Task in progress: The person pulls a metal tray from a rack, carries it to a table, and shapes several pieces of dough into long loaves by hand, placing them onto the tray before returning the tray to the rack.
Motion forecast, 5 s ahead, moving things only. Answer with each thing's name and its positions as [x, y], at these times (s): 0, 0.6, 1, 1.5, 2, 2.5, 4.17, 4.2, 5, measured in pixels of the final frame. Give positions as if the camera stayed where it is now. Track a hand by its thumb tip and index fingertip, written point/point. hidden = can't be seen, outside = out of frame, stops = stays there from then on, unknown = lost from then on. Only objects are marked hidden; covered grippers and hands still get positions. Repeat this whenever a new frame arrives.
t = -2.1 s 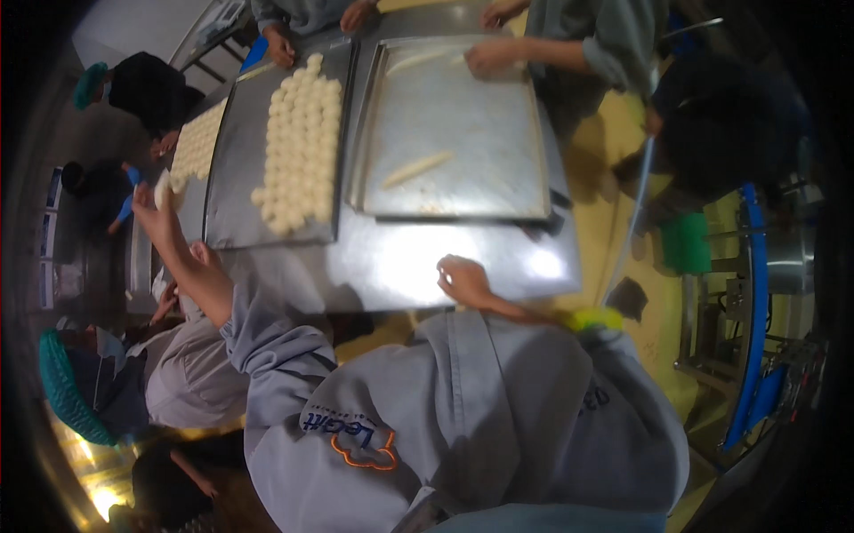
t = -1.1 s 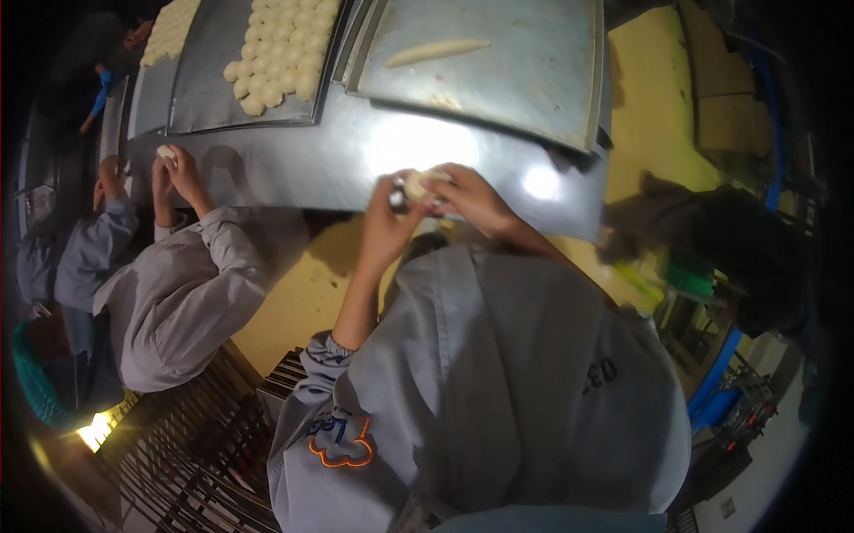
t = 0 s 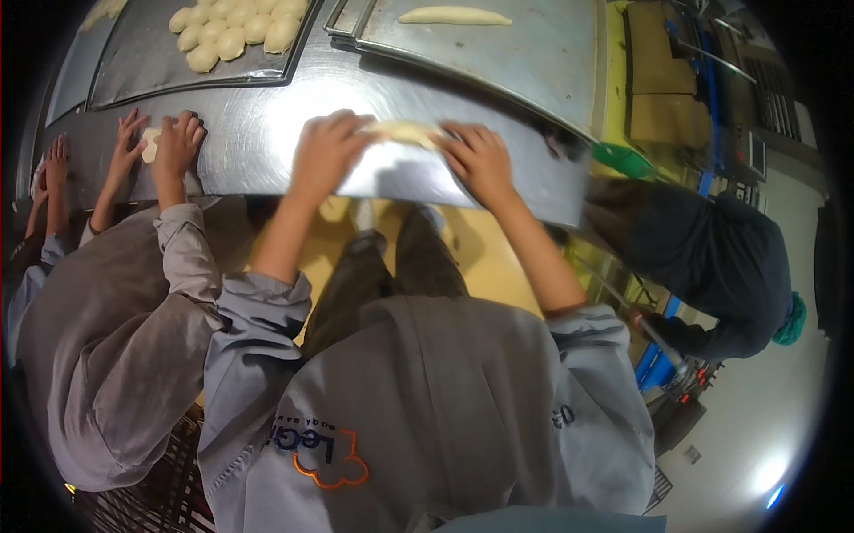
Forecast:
dough piece: [403, 132] [411, 142] [411, 147] [404, 172] [416, 141] [416, 132] [418, 148] [418, 150] [417, 171]
left hand: [358, 147]/[378, 134] [388, 187]/[404, 159] [394, 113]/[393, 95] [397, 182]/[390, 133] [406, 148]/[407, 103] [400, 116]/[400, 78] [400, 138]/[402, 111] [400, 141]/[401, 113] [380, 166]/[384, 138]
right hand: [444, 157]/[435, 139] [425, 184]/[414, 157] [433, 120]/[437, 91] [415, 182]/[412, 133] [427, 152]/[424, 106] [431, 121]/[426, 93] [428, 140]/[432, 93] [427, 142]/[429, 95] [444, 169]/[458, 119]

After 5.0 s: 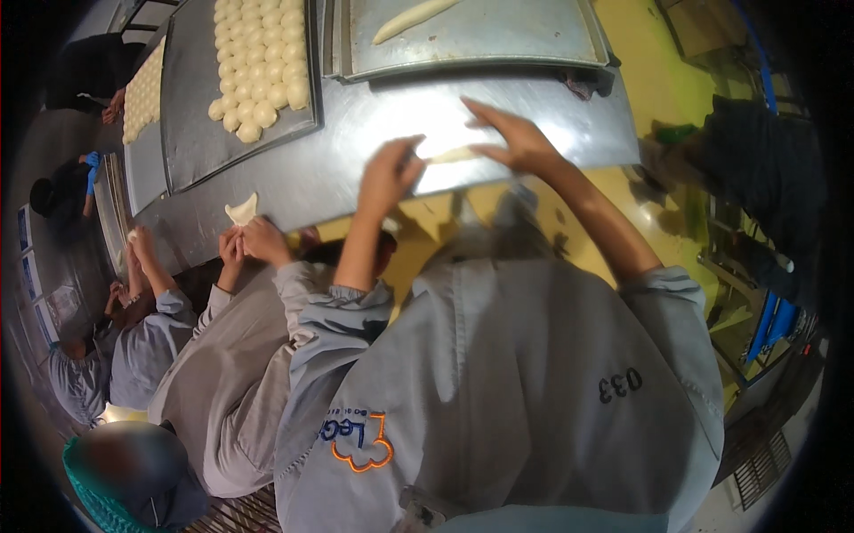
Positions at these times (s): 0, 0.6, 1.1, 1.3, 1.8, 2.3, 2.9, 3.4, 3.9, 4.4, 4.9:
dough piece: [452, 156] [483, 114] [500, 14] [499, 15] [512, 15] [512, 9] stops
dough piece: [218, 109] [218, 109] [218, 109] [218, 109] [218, 109] [218, 109] [218, 109] [218, 109] [236, 111] [186, 89] [518, 203]
left hand: [423, 163]/[418, 139] [456, 135]/[457, 106] [476, 35]/[468, 13] [464, 41]/[456, 20] [472, 50]/[467, 35] [471, 48]/[464, 34] [433, 81]/[424, 60] [250, 109]/[233, 118] [235, 103]/[230, 106] [145, 100]/[163, 43] [472, 126]/[496, 89]
right hand: [476, 146]/[466, 98] [513, 118]/[479, 72] [528, 13]/outside [535, 12]/outside [545, 8]/outside [550, 8]/outside [570, 15]/outside [511, 161]/[493, 140] [526, 249]/[520, 227] [511, 190]/[498, 162] [525, 220]/[507, 165]

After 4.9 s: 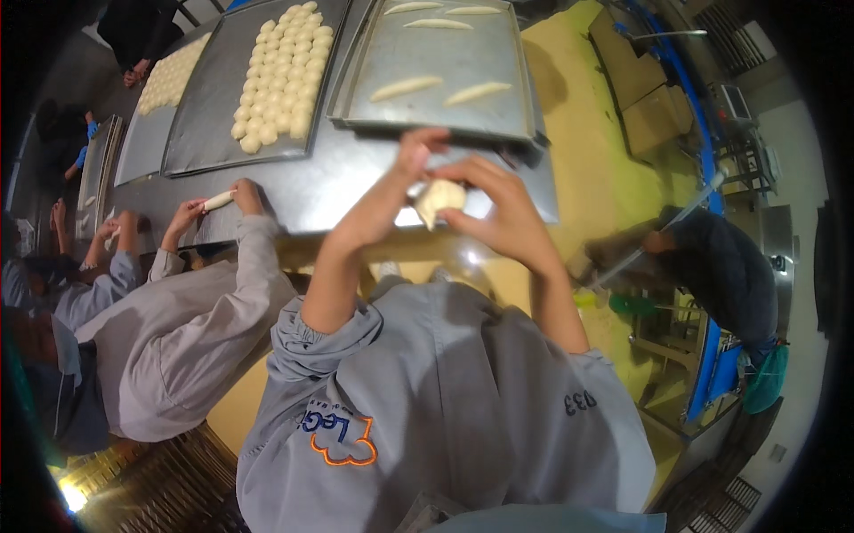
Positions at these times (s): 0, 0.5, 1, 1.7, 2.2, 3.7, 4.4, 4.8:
dough piece: [439, 200] [450, 193] [430, 174] [430, 180] [431, 187] [428, 188] [428, 203] [434, 198]
left hand: [417, 144]/[439, 137] [443, 205]/[439, 191] [416, 183]/[416, 169] [386, 199]/[391, 184] [421, 221]/[427, 200] [412, 202]/[417, 180] [426, 214]/[418, 182] [418, 204]/[414, 179]
right hand: [443, 213]/[436, 177] [454, 196]/[453, 182] [439, 179]/[437, 164] [473, 189]/[464, 170] [451, 221]/[439, 207] [446, 199]/[439, 179] [436, 210]/[428, 175] [445, 201]/[441, 169]

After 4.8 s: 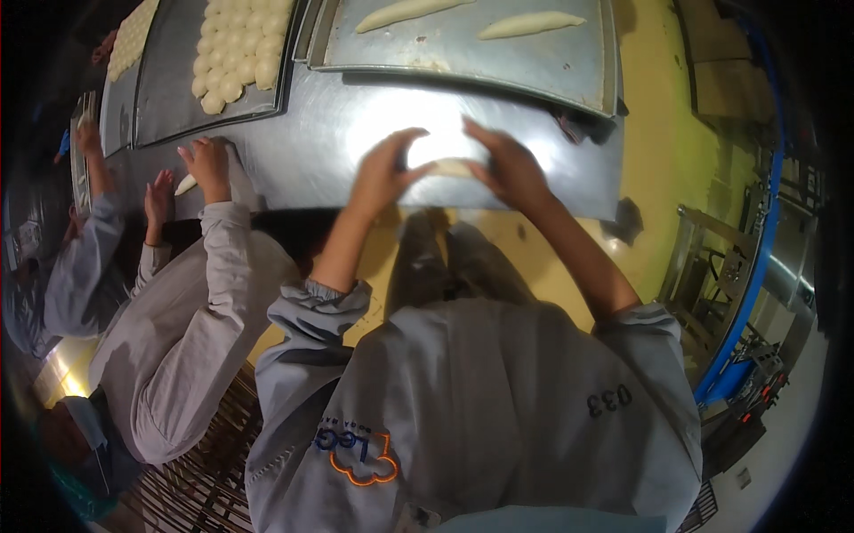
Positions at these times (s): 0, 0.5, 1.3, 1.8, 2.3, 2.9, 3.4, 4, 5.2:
dough piece: [451, 168] [465, 164] [455, 161] [451, 164] [452, 177] [456, 192] [458, 176] [444, 166] outside
left hand: [431, 169]/[426, 134] [429, 173]/[443, 154] [389, 180]/[399, 159] [429, 166]/[431, 140] [428, 186]/[430, 162] [439, 206]/[445, 181] [429, 195]/[432, 160] [409, 177]/[419, 151] outside
right hand: [467, 167]/[465, 123] [485, 173]/[472, 141] [516, 175]/[508, 144] [462, 164]/[448, 132] [467, 181]/[456, 147] [460, 197]/[442, 156] [469, 183]/[469, 135] [468, 181]/[451, 148] outside

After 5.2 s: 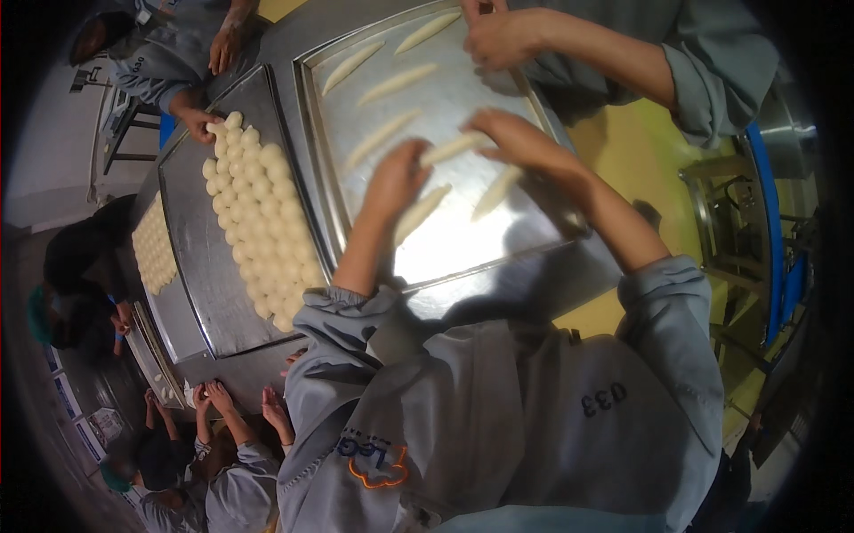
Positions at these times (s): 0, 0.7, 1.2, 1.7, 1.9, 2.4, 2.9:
left hand: [430, 167]/[425, 148] [401, 175]/[398, 163] [392, 178]/[391, 167] [381, 194]/[391, 169] [373, 195]/[381, 167] [383, 313]/[365, 312] [466, 232]/[472, 236]
right hand: [480, 148]/[468, 131] [488, 142]/[476, 129] [492, 131]/[487, 115] [495, 149]/[496, 134] [498, 145]/[504, 133] [585, 220]/[584, 204] [581, 203]/[573, 196]

